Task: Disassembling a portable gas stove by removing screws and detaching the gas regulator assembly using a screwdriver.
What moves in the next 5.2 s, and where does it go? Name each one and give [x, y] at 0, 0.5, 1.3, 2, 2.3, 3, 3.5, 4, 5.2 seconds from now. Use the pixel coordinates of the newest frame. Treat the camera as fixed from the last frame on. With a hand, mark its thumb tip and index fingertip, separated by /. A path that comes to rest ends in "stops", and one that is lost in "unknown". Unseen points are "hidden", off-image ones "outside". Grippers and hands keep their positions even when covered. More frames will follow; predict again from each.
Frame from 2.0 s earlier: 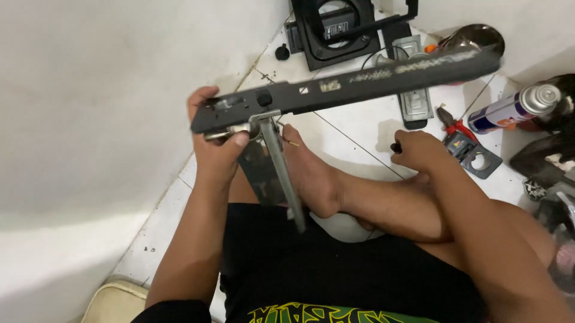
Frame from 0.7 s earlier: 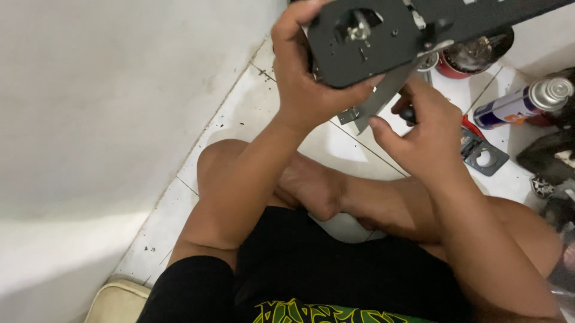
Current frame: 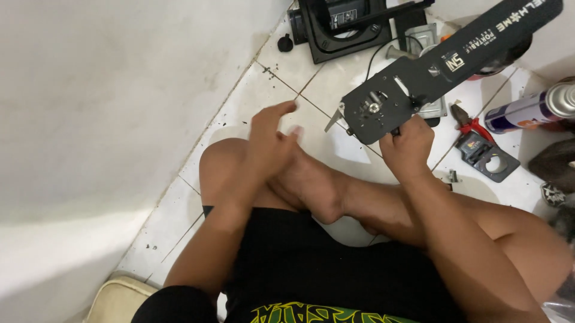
black stove panel with metal bracket: [431, 75] [415, 79] [398, 85] [404, 78] [410, 81] [411, 85] [409, 86] [408, 85] [402, 87]
black-handled screwdriver: [395, 132] [387, 129] [373, 131] [466, 127] [439, 115] [419, 105] [416, 104] stops
left hand: [299, 132]/[294, 104] [294, 150]/[295, 126] [358, 148]/[330, 86] [355, 145]/[333, 87] [358, 145]/[342, 89] [362, 152]/[346, 95] stops
right hand: [391, 119]/[393, 136] [385, 119]/[388, 136] [367, 130]/[375, 134] [456, 139]/[488, 105] [436, 130]/[481, 97] [417, 115]/[453, 87] [406, 109]/[446, 82] [393, 104]/[416, 70] [399, 103]/[409, 65]

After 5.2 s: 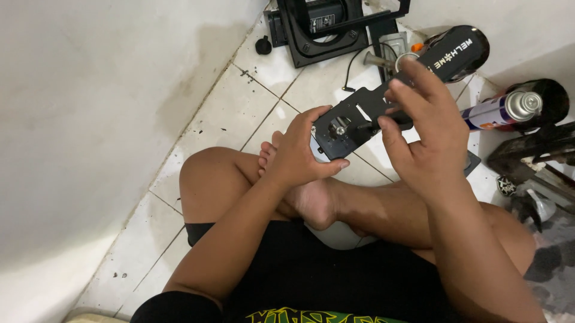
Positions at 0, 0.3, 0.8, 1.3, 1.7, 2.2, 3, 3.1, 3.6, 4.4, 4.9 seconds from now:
black-handled screwdriver: [398, 119] [392, 121] [418, 131] [439, 139] [437, 141] [432, 138] [421, 148] [426, 154] [393, 217] [399, 145] [386, 149]
small screw: hidden hidden hidden hidden hidden [411, 126] [404, 137] [407, 144] [367, 217] [235, 89] [231, 76]
left hand: [343, 165]/[326, 109] [342, 165]/[326, 109] [344, 166]/[325, 108] [343, 167]/[325, 108] [343, 166]/[325, 107] [342, 167]/[324, 106] [343, 170]/[317, 105] [337, 168]/[306, 103] [365, 222]/[370, 218] [240, 93]/[236, 88] [232, 78]/[231, 74]
right hand: [383, 119]/[394, 84] [396, 132]/[399, 91] [363, 129]/[371, 122] [359, 125]/[367, 129] [363, 130]/[366, 131] [414, 133]/[412, 124] [404, 139]/[407, 138] [408, 146]/[410, 144] [368, 221]/[363, 221] [387, 143]/[390, 131] [378, 147]/[380, 136]

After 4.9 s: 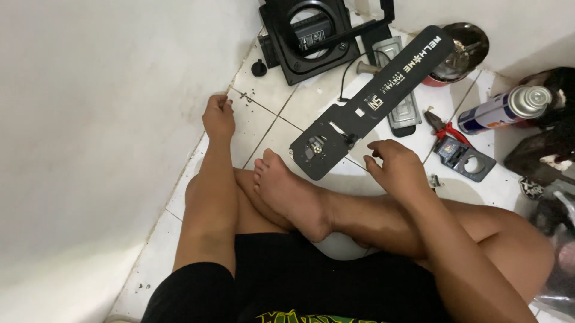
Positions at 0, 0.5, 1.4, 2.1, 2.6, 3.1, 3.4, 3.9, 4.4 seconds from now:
black stove panel with metal bracket: [361, 115] [356, 111] [358, 106] [399, 127] [427, 147] [316, 160] [302, 164] [299, 161] [300, 159]
black-handled screwdriver: [378, 159] [381, 164] [381, 163] hidden hidden [410, 142] [393, 164] [361, 195] [350, 189]
left hand: [228, 102]/[227, 99] [332, 174]/[322, 111] [338, 173]/[299, 110] [340, 211]/[341, 135] [350, 212]/[376, 160] [301, 233]/[293, 184] [294, 235]/[285, 185] [293, 232]/[285, 182] [295, 230]/[285, 180]
right hand: [369, 157]/[372, 146] [340, 160]/[352, 143] [348, 152]/[353, 155] [365, 153]/[365, 149] [368, 153]/[367, 145] [403, 151]/[397, 130] [396, 159]/[409, 140] [363, 203]/[387, 186] [352, 194]/[374, 184]

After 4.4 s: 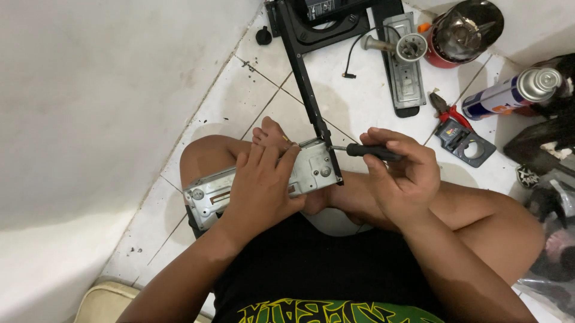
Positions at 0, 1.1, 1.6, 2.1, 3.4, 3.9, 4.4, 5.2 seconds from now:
black-handled screwdriver: [366, 151] [356, 157] [351, 158] [360, 157] [352, 155] [359, 151] [358, 154] [360, 157]
right hand: [367, 156]/[390, 146] [355, 164]/[370, 151] [350, 165]/[357, 144] [363, 155]/[376, 142] [367, 167]/[346, 148] [363, 147]/[382, 126] [359, 158]/[370, 140] [360, 161]/[374, 147]

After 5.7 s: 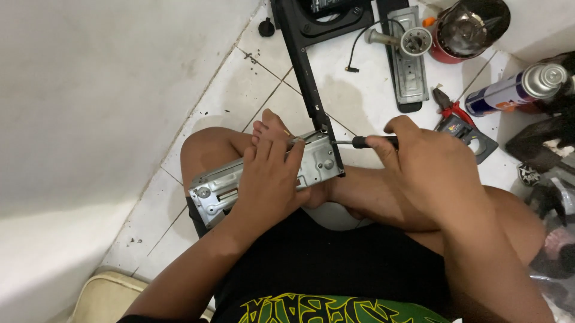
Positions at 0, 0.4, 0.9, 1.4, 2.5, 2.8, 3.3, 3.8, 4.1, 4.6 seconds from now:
black-handled screwdriver: [367, 142] [362, 144] [360, 144] hidden [389, 164] [378, 189] [371, 184] [368, 183] [366, 175] [365, 177]
left hand: [304, 184]/[301, 140] [305, 185]/[300, 138] [303, 184]/[297, 137] [304, 189]/[298, 138] [308, 183]/[301, 147] [308, 172]/[332, 144] [319, 171]/[332, 142] [320, 171]/[333, 142] [320, 172]/[334, 143] [318, 172]/[332, 149]
right hand: [372, 140]/[402, 130] [369, 156]/[377, 135] [366, 149]/[358, 141] [317, 185]/[351, 152] [391, 180]/[388, 151] [379, 202]/[378, 179] [365, 191]/[369, 174] [369, 189]/[372, 175] [363, 185]/[381, 167] [364, 187]/[380, 174]

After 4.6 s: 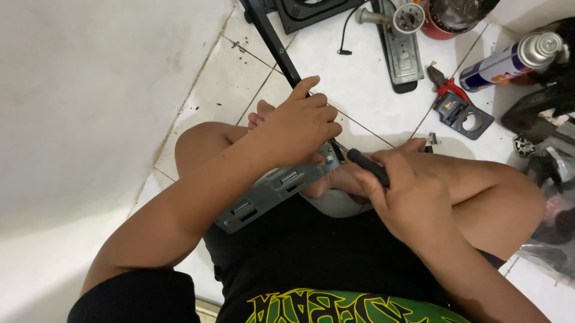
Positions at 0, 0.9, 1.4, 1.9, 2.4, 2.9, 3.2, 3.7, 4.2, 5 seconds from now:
black stove panel with metal bracket: [305, 99] [301, 99] [296, 97] [289, 97] [287, 97] [290, 93] [281, 83] [283, 78] [241, 98] [232, 214]
black-handled screwdriver: [362, 161] [358, 153] [359, 139] [353, 132] [353, 130] [362, 127] [392, 142] [396, 167] [389, 160] [336, 150]
left hand: [315, 160]/[327, 136] [318, 160]/[324, 136] [323, 159]/[325, 132] [323, 155]/[322, 128] [323, 152]/[318, 128] [325, 151]/[325, 120] [316, 132]/[321, 108] [308, 96]/[315, 100] [281, 102]/[292, 88] [272, 231]/[266, 204]
right hand: [362, 170]/[377, 156] [359, 162]/[381, 156] [364, 156]/[367, 134] [355, 139]/[369, 138] [357, 141]/[351, 135] [367, 135]/[376, 125] [382, 156]/[384, 143] [374, 168]/[371, 166] [353, 175]/[365, 133] [322, 157]/[316, 141]

